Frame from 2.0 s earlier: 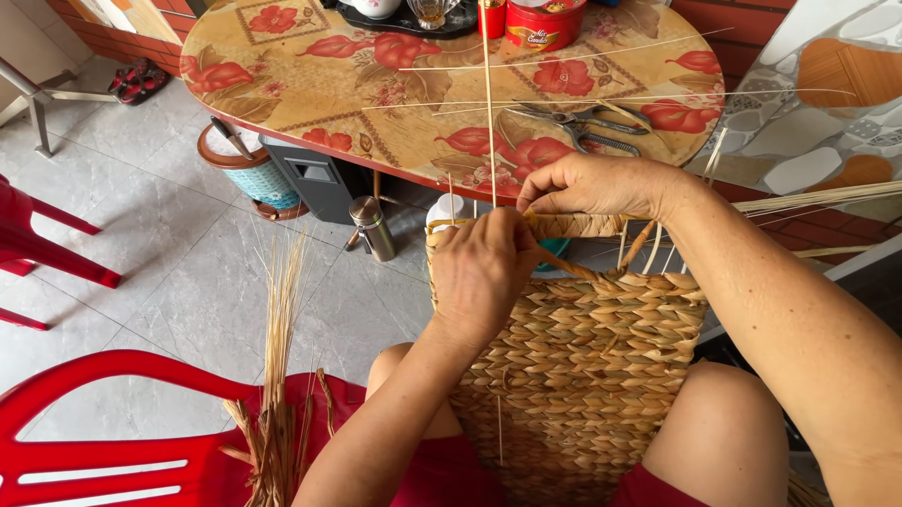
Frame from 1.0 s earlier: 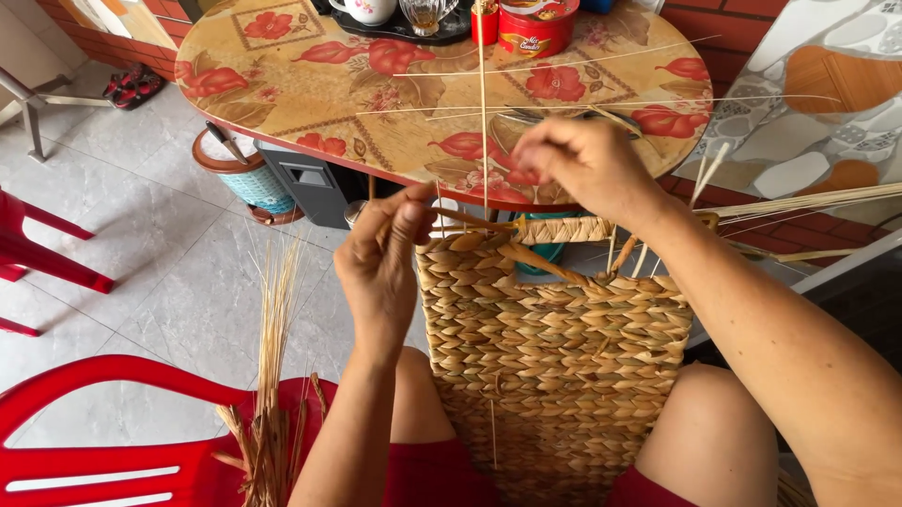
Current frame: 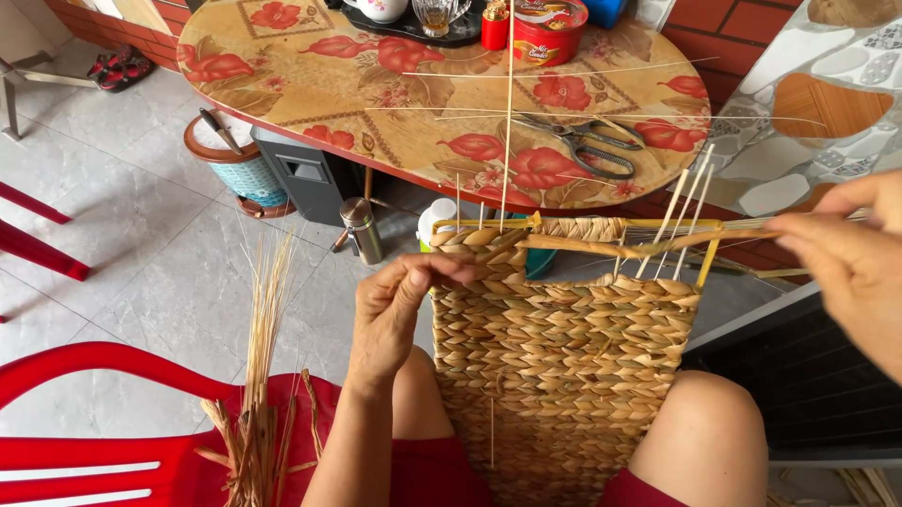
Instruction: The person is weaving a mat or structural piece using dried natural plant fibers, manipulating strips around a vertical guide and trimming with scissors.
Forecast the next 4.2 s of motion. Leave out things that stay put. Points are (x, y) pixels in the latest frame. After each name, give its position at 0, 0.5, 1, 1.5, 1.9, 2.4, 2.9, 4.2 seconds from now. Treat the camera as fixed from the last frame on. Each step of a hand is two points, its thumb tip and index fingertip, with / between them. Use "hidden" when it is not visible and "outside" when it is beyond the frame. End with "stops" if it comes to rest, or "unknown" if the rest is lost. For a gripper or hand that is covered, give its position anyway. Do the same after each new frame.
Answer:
dried fiber strip: (493, 246) (466, 261) (484, 276) (484, 276) (484, 276) (454, 249) (462, 240) (518, 293)
dried fiber strip: (634, 249) (599, 245) (548, 246) (544, 246) (537, 247) (529, 249) (521, 250) (477, 192)
left hand: (425, 271)/(456, 268) (330, 252)/(378, 242) (492, 220)/(523, 222) (475, 222)/(526, 223) (472, 216)/(522, 222) (468, 212)/(517, 223) (477, 217)/(519, 221) (460, 194)/(480, 200)
right hand: (790, 238)/(783, 225) (649, 264)/(651, 249) (567, 250)/(576, 243) (550, 248)/(558, 235) (549, 257)/(537, 236) (545, 275)/(534, 240) (541, 274)/(538, 230) (500, 211)/(499, 222)

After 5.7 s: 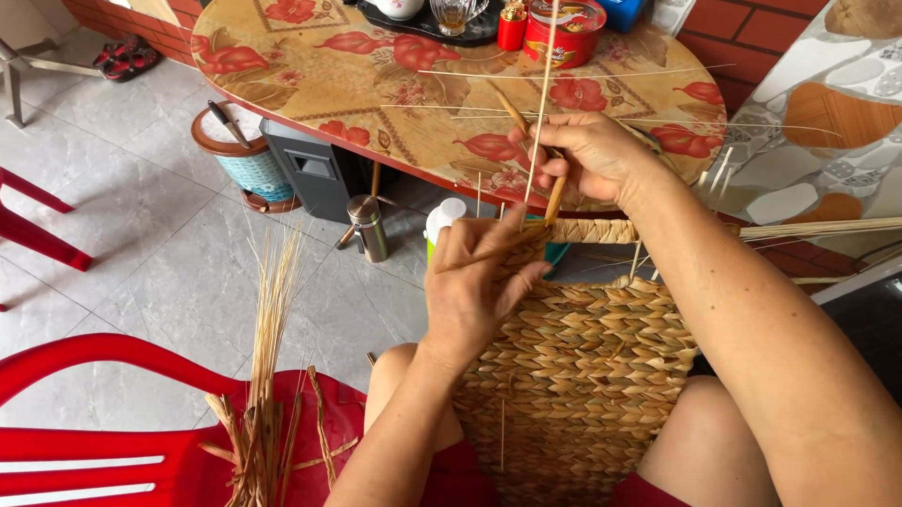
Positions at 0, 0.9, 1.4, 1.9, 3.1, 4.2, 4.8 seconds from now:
dried fiber strip: (493, 251) (535, 244) (608, 228) (616, 244) (635, 217) (597, 305) (599, 297)
dried fiber strip: (554, 190) hidden hidden hidden (480, 194) (557, 155) (581, 164)
left hand: (538, 257)/(522, 208) (538, 235)/(526, 225) (523, 240)/(519, 229) (529, 230)/(517, 226) (417, 183)/(430, 173) (565, 182)/(577, 169) (498, 212)/(515, 209)
right hand: (541, 128)/(522, 132) (535, 203)/(523, 207) (529, 216)/(519, 225) (530, 215)/(517, 224) (571, 226)/(574, 216) (542, 246)/(540, 228) (543, 244)/(540, 222)

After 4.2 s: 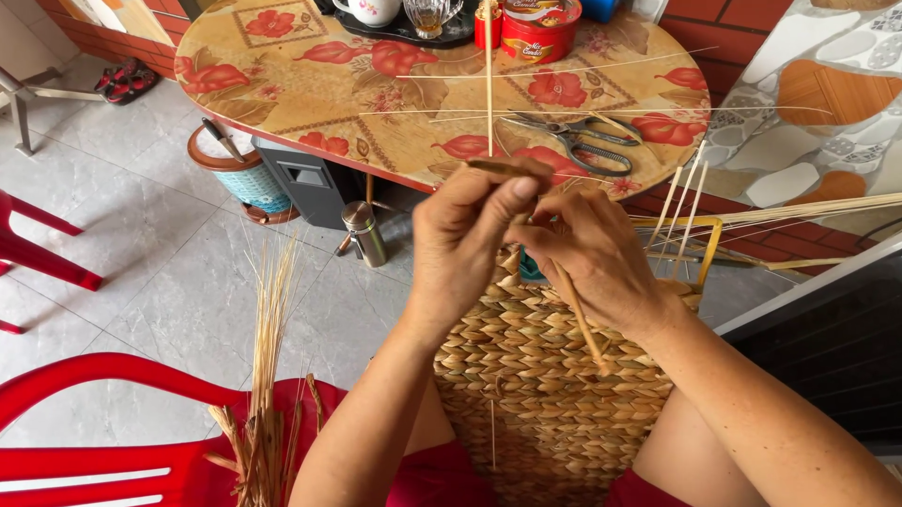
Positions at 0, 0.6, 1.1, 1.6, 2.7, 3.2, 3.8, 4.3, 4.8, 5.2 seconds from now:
dried fiber strip: (578, 310) (579, 302) (567, 319) (612, 265) (593, 299) (532, 263) (447, 214) (461, 238) (461, 238) (469, 240)
dried fiber strip: (500, 168) (543, 170) (494, 181) (462, 262) (457, 256) (528, 348) (502, 323) (502, 323) (454, 271) (420, 234)
left hand: (528, 189)/(541, 175) (479, 218)/(498, 214) (482, 229)/(500, 224) (474, 246)/(470, 227) (501, 211)/(497, 202) (502, 304)/(518, 288) (506, 260)/(493, 227) (439, 254)/(434, 248) (441, 237)/(444, 232) (459, 246)/(451, 224)
right hand: (520, 252)/(515, 234) (522, 250)/(516, 229) (520, 255)/(513, 235) (543, 239)/(543, 223) (546, 279)/(545, 268) (508, 229)/(505, 220) (492, 218)/(490, 210) (501, 201)/(504, 197) (504, 214)/(499, 207) (488, 222)/(487, 212)

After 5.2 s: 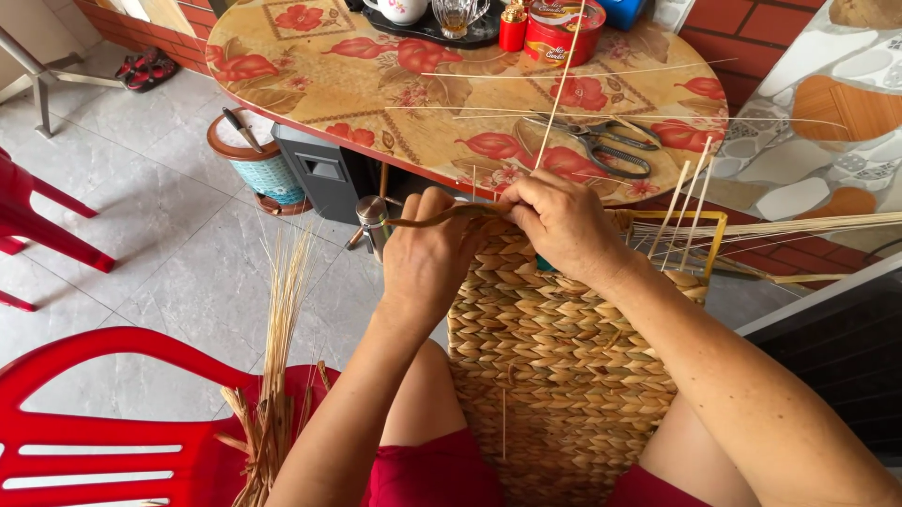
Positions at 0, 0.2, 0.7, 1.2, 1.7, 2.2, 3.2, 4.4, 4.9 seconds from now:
dried fiber strip: (491, 226) (495, 227) (488, 220) (473, 223) (483, 219) (457, 183) (437, 221) (428, 203) (454, 201)
dried fiber strip: (451, 213) (447, 206) (481, 177) (476, 270) hidden hidden (464, 248) stops
left hand: (481, 231)/(475, 209) (491, 250)/(482, 239) (507, 232)/(498, 221) (453, 231)/(432, 239) (469, 237)/(471, 218) (466, 203)/(455, 187) (439, 224)/(418, 193) (454, 225)/(458, 223) (458, 214)/(478, 204)
right hand: (509, 209)/(508, 199) (513, 212)/(508, 202) (515, 201)/(511, 191) (498, 204)/(503, 197) (519, 169)/(517, 178) (488, 201)/(485, 191) (487, 198)/(489, 194) (467, 215)/(477, 208) (486, 221)/(486, 213)

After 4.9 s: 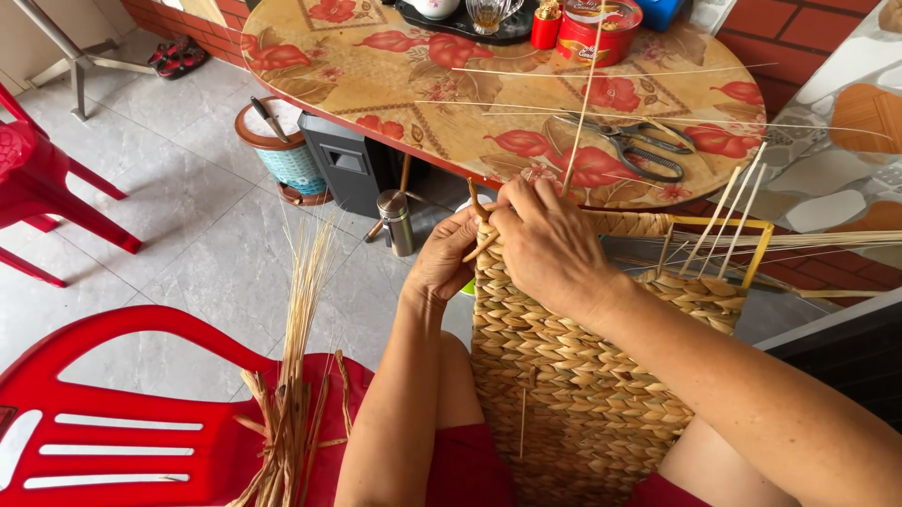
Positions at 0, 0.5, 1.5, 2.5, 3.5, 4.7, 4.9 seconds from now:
woven water hyacinth panel: (592, 355) (592, 353) (592, 359) (574, 362) (577, 363) (587, 350) (589, 351)
dried fiber strip: (476, 200) (470, 204) (454, 215) (458, 219) (465, 233) (484, 225) (483, 225)
dried fiber strip: (481, 246) (475, 253) (464, 267) (460, 263) (470, 263) hidden hidden
left hand: (479, 213)/(499, 203) (462, 209)/(490, 205) (431, 211)/(441, 206) (459, 209)/(470, 201) (466, 228)/(467, 216) (473, 229)/(466, 220) (474, 227)/(466, 221)
right hand: (509, 221)/(509, 213) (552, 180)/(538, 176) (475, 198)/(461, 190) (467, 222)/(474, 213) (487, 232)/(484, 220) (491, 222)/(472, 222) (487, 221)/(473, 221)

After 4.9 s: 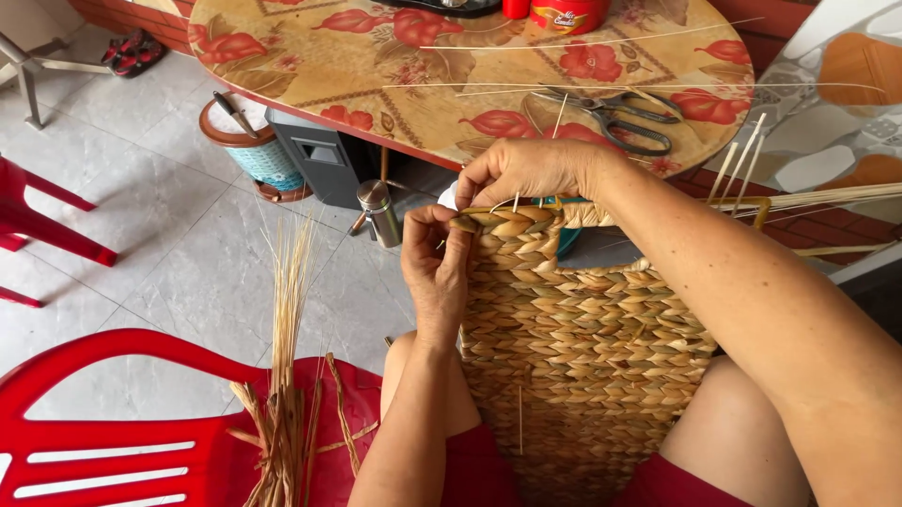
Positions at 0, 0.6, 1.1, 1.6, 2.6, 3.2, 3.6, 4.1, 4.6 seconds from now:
dried fiber strip: hidden hidden (465, 244) (453, 226) hidden (469, 209) (468, 216) hidden hidden
left hand: (459, 223)/(450, 217) (464, 220)/(451, 218) (450, 232)/(448, 219) (444, 234)/(442, 227) (453, 207)/(467, 204) (476, 216)/(472, 209) (483, 220)/(461, 202) (447, 209)/(460, 214) (446, 211)/(474, 204)
right hand: (472, 215)/(457, 216) (473, 217)/(455, 217) (486, 203)/(488, 204) (515, 220)/(515, 221) (484, 195)/(478, 187) (473, 205)/(467, 196) (477, 200)/(471, 198) (484, 163)/(490, 154) (484, 200)/(495, 199)

